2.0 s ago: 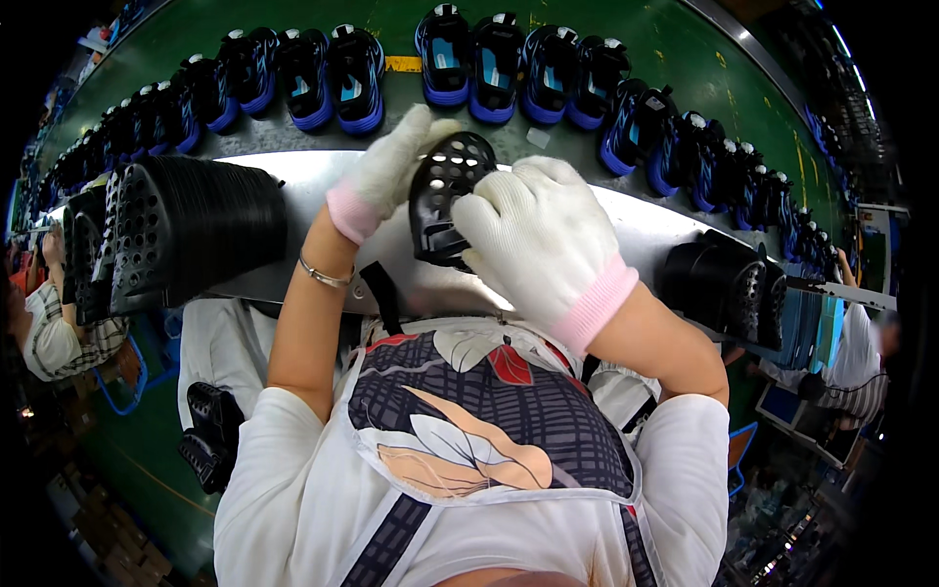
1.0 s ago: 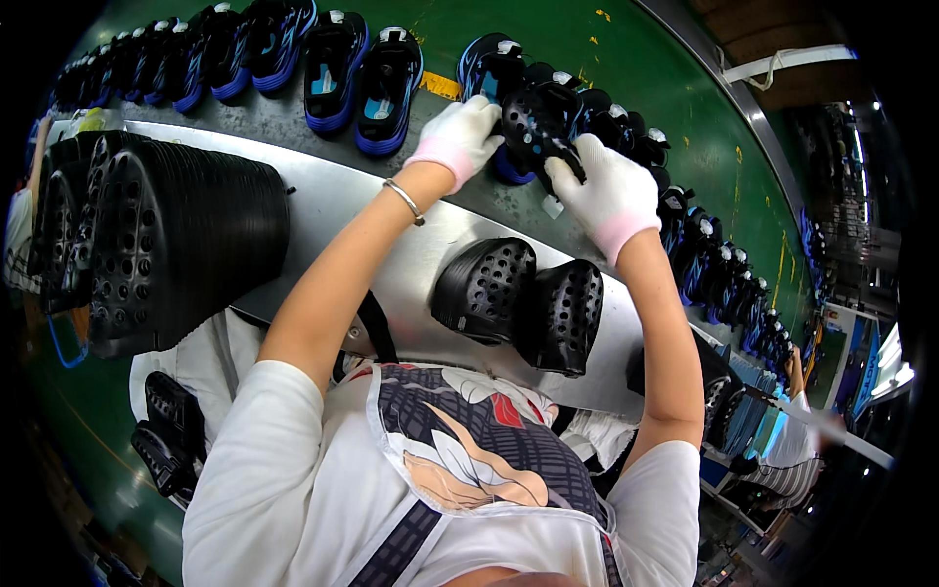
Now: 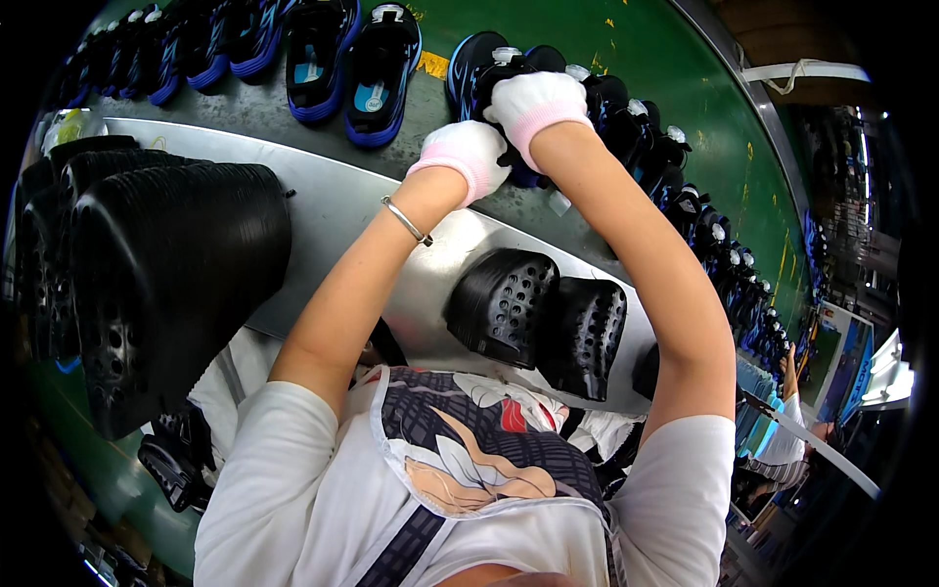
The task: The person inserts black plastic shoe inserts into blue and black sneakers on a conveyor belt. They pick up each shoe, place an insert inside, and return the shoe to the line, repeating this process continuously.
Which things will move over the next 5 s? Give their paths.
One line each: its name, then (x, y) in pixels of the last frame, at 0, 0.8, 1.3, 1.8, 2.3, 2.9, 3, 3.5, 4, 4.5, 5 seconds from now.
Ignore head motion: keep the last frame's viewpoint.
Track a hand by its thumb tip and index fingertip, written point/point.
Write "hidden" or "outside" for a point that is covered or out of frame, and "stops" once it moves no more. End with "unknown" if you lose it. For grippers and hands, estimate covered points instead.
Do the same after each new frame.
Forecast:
black perforated shoe insert: (596, 338) (596, 338) (591, 321) (602, 311) (512, 189) (518, 115) (514, 100) (490, 78) hidden hidden hidden
blue and black sneaker: (477, 81) (440, 84) (411, 77) stops
blue and black sneaker: (540, 73) (540, 73) (508, 72) (514, 102) (514, 102) (484, 77) (483, 74) (472, 66) (461, 63) (449, 56) (399, 61)
blue and black sneaker: (565, 91) (565, 91) (565, 91) (565, 91) (565, 91) (565, 91) (565, 91) (565, 91) (565, 91) (565, 91) (519, 101)
blue and black sneaker: (671, 224) (671, 224) (671, 224) (671, 224) (671, 224) hidden hidden hidden hidden (618, 167) (614, 173)
left hand: (505, 166)/(490, 159) (451, 113)/(438, 88) (526, 144)/(514, 118) (577, 215)/(603, 216) (509, 171)/(509, 165) (510, 168)/(504, 150) (509, 156)/(501, 145) (507, 150)/(496, 137) (497, 146)/(477, 136) (521, 128)/(512, 93) (543, 189)/(535, 160)
right hand: (500, 121)/(515, 119) (595, 279)/(601, 261) (569, 361)/(597, 341) (585, 373)/(630, 348) (522, 256)/(560, 236) (546, 136)/(568, 152) (536, 113)/(562, 129) (499, 94)/(524, 106) (471, 78)/(483, 76) (561, 153)/(575, 137) (600, 209)/(605, 195)

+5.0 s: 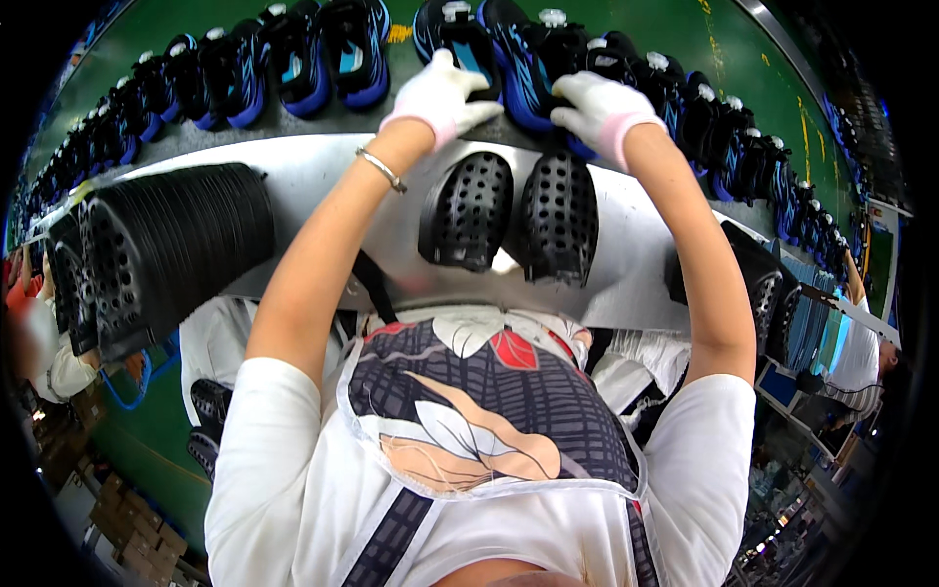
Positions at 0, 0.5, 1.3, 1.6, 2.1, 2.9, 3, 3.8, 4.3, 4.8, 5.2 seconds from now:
black perforated shoe insert: (475, 208) (473, 183) (425, 145) (416, 109) (425, 44) hidden hidden hidden hidden hidden hidden
black perforated shoe insert: (560, 216) (560, 216) (560, 216) (560, 216) (560, 216) (560, 216) (560, 216) (556, 205) (555, 218) (433, 142) (421, 101)
blue and black sneaker: (452, 44) (430, 45) (430, 45) (430, 45) (413, 42) (401, 46) (399, 46) (357, 40) (345, 58) stops
blue and black sneaker: (560, 70) (499, 64) stops
left hand: (495, 111)/(483, 89) (430, 114)/(421, 88) (372, 63)/(417, 57) (385, 45)/(406, 51) (456, 110)/(449, 86) (452, 106)/(441, 102) (450, 106)/(439, 103) (388, 85)/(380, 52) (445, 128)/(456, 104) (405, 116)/(443, 106) (414, 90)/(438, 83)
right hand: (555, 108)/(562, 96) (460, 233)/(471, 229) (444, 198)/(472, 152) (444, 145)/(485, 127) (460, 57)/(486, 57) (443, 65)/(432, 52) (438, 52)/(429, 44) (572, 245)/(586, 217) (561, 287)/(576, 244) (480, 216)/(516, 176) (457, 139)/(501, 130)

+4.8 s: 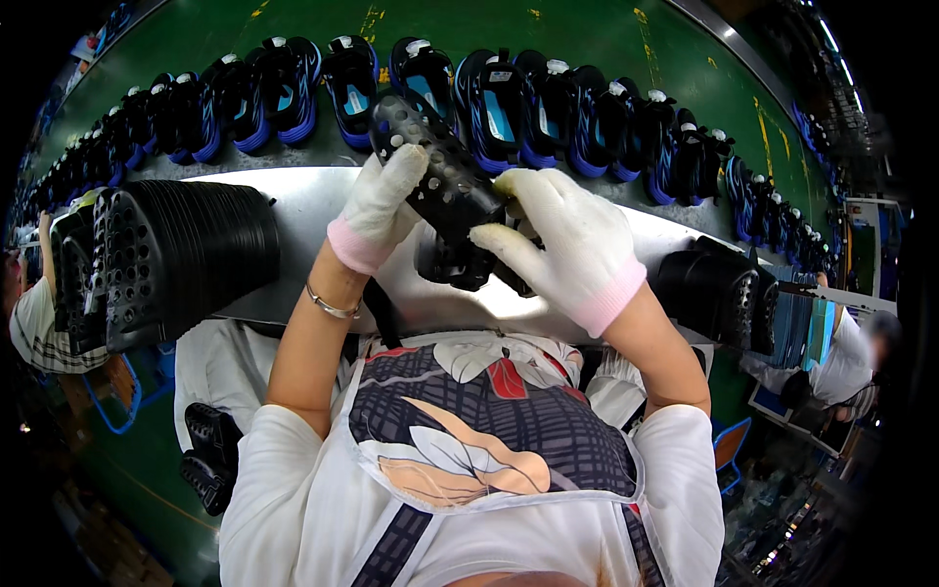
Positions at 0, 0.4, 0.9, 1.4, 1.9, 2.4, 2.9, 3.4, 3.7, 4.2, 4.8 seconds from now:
black perforated shoe insert: (437, 173) (425, 138) (431, 94) hidden hidden hidden hidden hidden hidden hidden hidden
black perforated shoe insert: (464, 239) (464, 239) (464, 239) (464, 239) (464, 239) (450, 244) (448, 249) (448, 207) (456, 171) (463, 128) (420, 83)
blue and black sneaker: (423, 85) (423, 85) (416, 83) (402, 82) (406, 69) (341, 83) (326, 91) stops
blue and black sneaker: (489, 110) (489, 110) (489, 110) (489, 110) (489, 110) (489, 110) (489, 110) (489, 110) (489, 110) (409, 84) (403, 79)
left hand: (413, 149)/(445, 142) (418, 128)/(439, 123) (446, 143)/(444, 130) (434, 152)/(432, 146) (437, 137)/(429, 131) (406, 137)/(394, 110) (450, 187)/(444, 164) (460, 146)/(485, 148) (455, 134)/(423, 89) (427, 137)/(421, 116) (455, 143)/(442, 135)
right hand: (479, 241)/(511, 205) (457, 174)/(496, 166) (459, 89)/(493, 98) (416, 109)/(440, 110) (409, 86)/(425, 80) (479, 302)/(486, 264) (482, 285)/(493, 258) (497, 256)/(507, 203) (478, 222)/(495, 178) (487, 157)/(524, 156) (451, 91)/(471, 89)

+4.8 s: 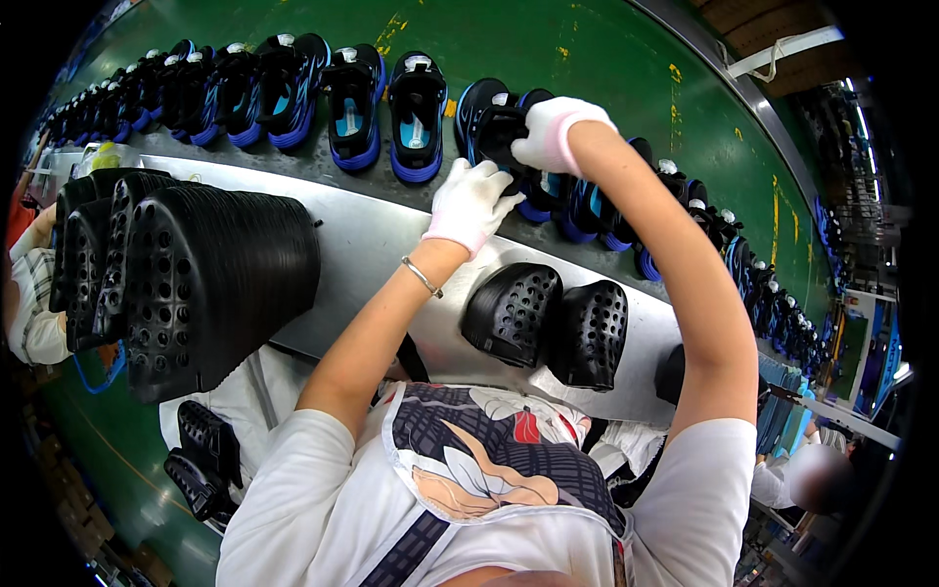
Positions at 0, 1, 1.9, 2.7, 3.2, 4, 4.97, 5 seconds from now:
black perforated shoe insert: (596, 335) (596, 335) (613, 339) (599, 303) (530, 205) (530, 158) hidden hidden
blue and black sneaker: (483, 123) (470, 122) (469, 126) (440, 130) stops
blue and black sneaker: (540, 158) (540, 158) (540, 158) (540, 158) (540, 158) (503, 122) (483, 117) (483, 118)
left hand: (516, 199)/(503, 187) (503, 203)/(486, 195) (487, 171)/(479, 140) (559, 249)/(594, 245) (500, 195)/(513, 182) (519, 188)/(511, 177) (502, 193)/(490, 184) (502, 192)/(490, 183)
right hand: (531, 153)/(546, 151) (492, 157)/(499, 153) (611, 339)/(619, 324) (587, 360)/(612, 322) (526, 256)/(560, 244) (546, 155)/(575, 172) (508, 154)/(503, 145) (509, 155)/(504, 144)

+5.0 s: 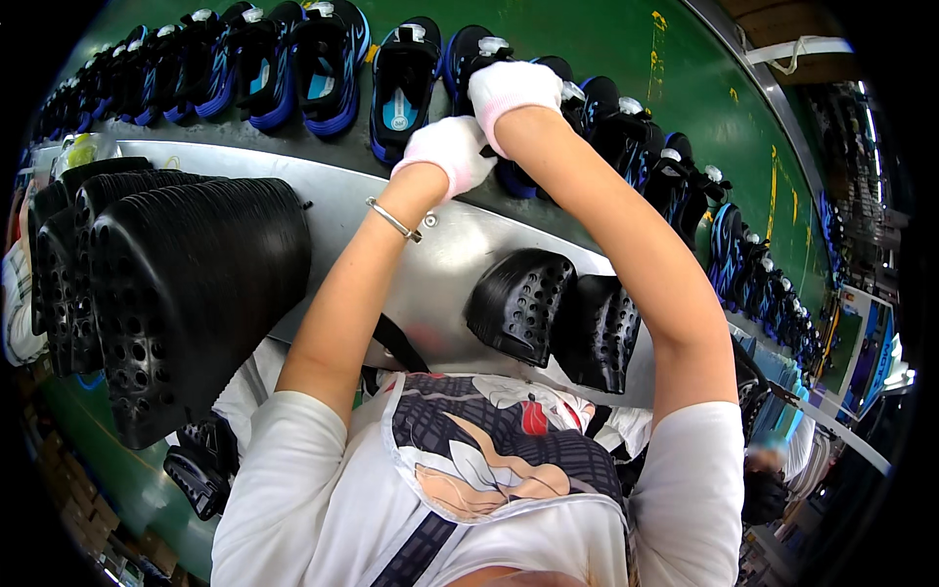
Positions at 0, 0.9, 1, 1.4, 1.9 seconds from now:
black perforated shoe insert: (534, 304) (546, 294) (548, 292) (570, 322) (580, 261)
blue and black sneaker: (472, 75) (485, 96) stops
blue and black sneaker: hidden (556, 129) (558, 126) (611, 188) (611, 188)
left hand: (493, 157)/(480, 146) (535, 167)/(529, 133) (547, 172)/(538, 145) (574, 189)/(544, 160) (569, 190)/(573, 158)
right hand: (501, 116)/(496, 105) (525, 337)/(542, 316) (527, 332)/(544, 313) (541, 362)/(562, 337) (577, 318)/(611, 274)

